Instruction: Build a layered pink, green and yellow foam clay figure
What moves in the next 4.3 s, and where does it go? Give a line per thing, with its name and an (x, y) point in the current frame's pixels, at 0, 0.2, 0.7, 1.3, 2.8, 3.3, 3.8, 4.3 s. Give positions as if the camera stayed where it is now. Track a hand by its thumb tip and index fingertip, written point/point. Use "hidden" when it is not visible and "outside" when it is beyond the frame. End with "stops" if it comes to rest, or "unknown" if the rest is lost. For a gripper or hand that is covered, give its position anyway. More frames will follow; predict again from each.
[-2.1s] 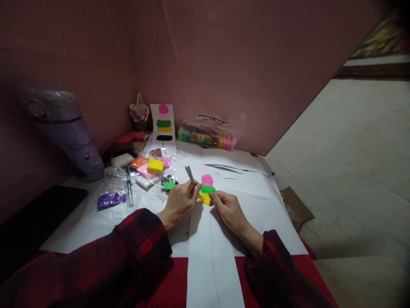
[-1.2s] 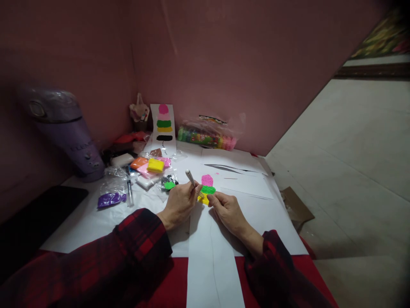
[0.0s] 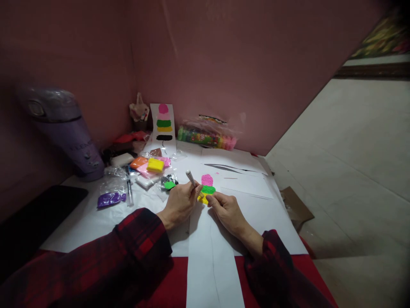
left hand: (200, 186)/(200, 191) (200, 186)/(200, 191) (200, 187)/(201, 191) (199, 187)/(200, 190) (201, 185)/(199, 192) (197, 180)/(196, 190) (201, 183)/(200, 191) (209, 193)/(211, 196)
right hand: (208, 195)/(209, 209) (207, 196)/(208, 209) (208, 196)/(209, 209) (208, 196)/(209, 209) (215, 187)/(216, 201) (218, 185)/(218, 198) (226, 186)/(223, 196) (209, 198)/(205, 205)

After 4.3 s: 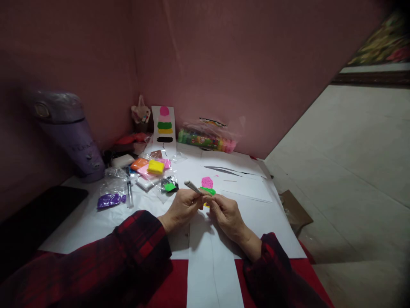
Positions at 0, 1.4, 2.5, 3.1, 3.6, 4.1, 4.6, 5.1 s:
small metal fork: (197, 191) (226, 187) stops
clear packet of black clay: (170, 185) (170, 185) (170, 185) (171, 194) (181, 195) (196, 198) stops
left hand: (209, 195)/(211, 198) (210, 201)/(198, 208) (166, 190)/(169, 180) (166, 191)/(174, 187) (174, 182)/(178, 185) (206, 188)/(205, 184) (207, 187)/(203, 185) (204, 185)/(200, 182)
right hand: (208, 200)/(205, 208) (231, 184)/(235, 193) (229, 184)/(234, 196) (228, 185)/(233, 198) (227, 186)/(232, 200) (220, 191)/(215, 189) (217, 193)/(216, 202) (217, 196)/(214, 203)

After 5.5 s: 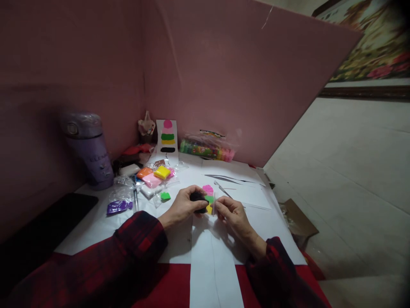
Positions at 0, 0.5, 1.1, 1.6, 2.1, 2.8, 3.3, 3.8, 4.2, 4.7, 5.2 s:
clear packet of black clay: (201, 203) (206, 193) (204, 193) (205, 192) (207, 194) (202, 198) stops
left hand: (211, 202)/(205, 196) (215, 210)/(210, 216) (209, 211)/(206, 218) (208, 208)/(204, 216) (205, 198)/(207, 199) (208, 192)/(203, 198) (209, 194)/(203, 201) (207, 194)/(201, 197) (212, 204)/(205, 196) (214, 206)/(203, 200) (210, 203)/(204, 200)
right hand: (215, 202)/(215, 211) (216, 212)/(212, 213) (218, 209)/(213, 213) (217, 210)/(210, 206) (220, 204)/(213, 194) (213, 210)/(206, 207) (214, 214)/(205, 207) (212, 210)/(204, 203) (214, 208)/(208, 198) (211, 211)/(208, 211) (214, 206)/(211, 201)

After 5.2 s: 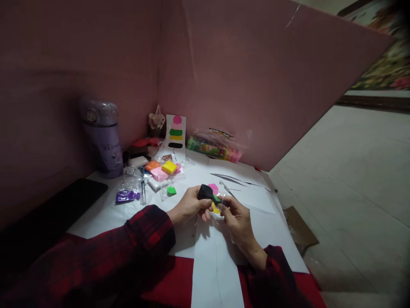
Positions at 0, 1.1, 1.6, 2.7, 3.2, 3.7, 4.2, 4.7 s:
clear packet of black clay: (206, 194) (205, 197) (205, 198) (198, 193) (200, 194) (204, 196) (204, 203) (206, 205)
left hand: (218, 201)/(210, 198) (221, 203)/(218, 206) (219, 205)/(210, 208) (207, 192)/(207, 192) (210, 193)/(208, 193) (216, 191)/(212, 199) (212, 185)/(207, 210) (215, 187)/(210, 211)
right hand: (220, 204)/(217, 200) (218, 206)/(214, 206) (218, 209)/(214, 210) (232, 194)/(224, 198) (229, 196)/(223, 192) (223, 201)/(216, 198) (213, 209)/(210, 201) (212, 211)/(209, 203)

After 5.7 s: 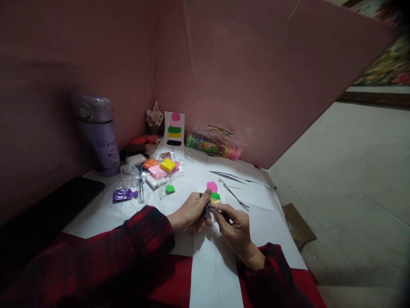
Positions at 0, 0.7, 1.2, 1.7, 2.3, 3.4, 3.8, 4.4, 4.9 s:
clear packet of black clay: (206, 207) (207, 208) (203, 202) (206, 205) (200, 198) (202, 199) (203, 200) (203, 203) (203, 204)
left hand: (214, 187)/(212, 215) (216, 188)/(214, 218) (206, 180)/(210, 211) (212, 185)/(212, 214) (204, 177)/(206, 202) (207, 178)/(208, 195) (210, 181)/(210, 200) stops
right hand: (214, 211)/(210, 208) (212, 211)/(209, 208) (220, 201)/(220, 202) (214, 208)/(213, 208) (230, 193)/(224, 194) (233, 192)/(226, 202) (220, 200)/(219, 199) (212, 205)/(206, 196) (214, 204)/(206, 203)

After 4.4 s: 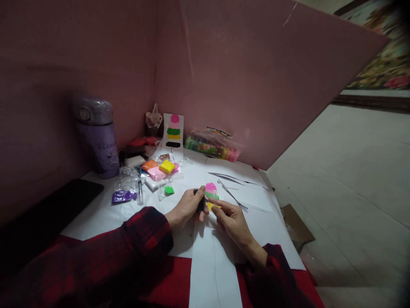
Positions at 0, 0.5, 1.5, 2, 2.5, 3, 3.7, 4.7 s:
clear packet of black clay: (202, 204) (202, 205) (208, 212) (209, 217) (209, 218) (209, 220) (209, 219) (205, 219)
left hand: (209, 183)/(209, 201) (208, 183)/(211, 202) (219, 198)/(213, 197) (218, 201)/(215, 205) (217, 202)/(216, 206) (217, 202)/(215, 207) (222, 198)/(214, 203) (222, 202)/(215, 206)
right hand: (211, 206)/(205, 197) (213, 205)/(205, 204) (220, 200)/(221, 206) (218, 203)/(218, 207) (218, 204)/(218, 210) (218, 205)/(218, 213) stops

